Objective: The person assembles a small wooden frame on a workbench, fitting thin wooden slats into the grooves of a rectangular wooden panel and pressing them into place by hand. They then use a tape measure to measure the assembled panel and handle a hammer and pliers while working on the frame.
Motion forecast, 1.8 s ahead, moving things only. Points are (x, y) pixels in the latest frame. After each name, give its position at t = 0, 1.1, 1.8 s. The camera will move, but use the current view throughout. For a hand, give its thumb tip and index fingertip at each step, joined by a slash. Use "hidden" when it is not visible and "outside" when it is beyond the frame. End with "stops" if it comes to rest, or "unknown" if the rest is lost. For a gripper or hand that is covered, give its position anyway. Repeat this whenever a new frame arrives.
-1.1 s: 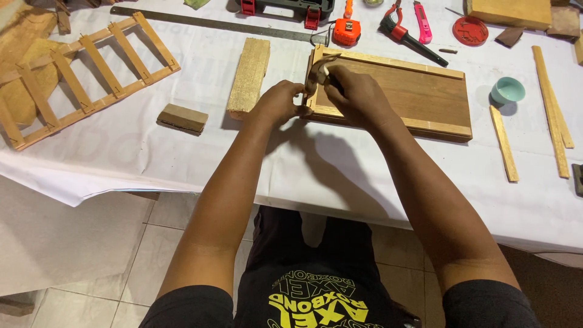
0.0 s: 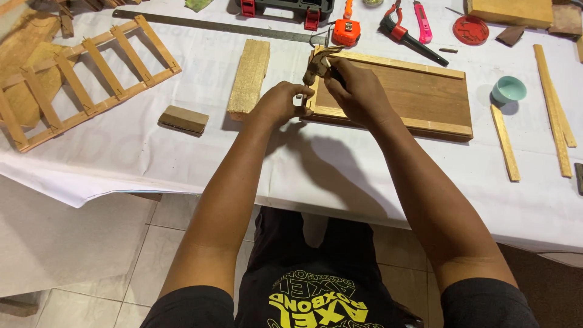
small claw hammer: (323, 66) (337, 72) (386, 28)
left hand: (308, 112)/(312, 94) (311, 104)/(315, 69) (386, 32)/(380, 20)
right hand: (328, 79)/(331, 67) (345, 77)/(346, 73) (392, 40)/(396, 26)

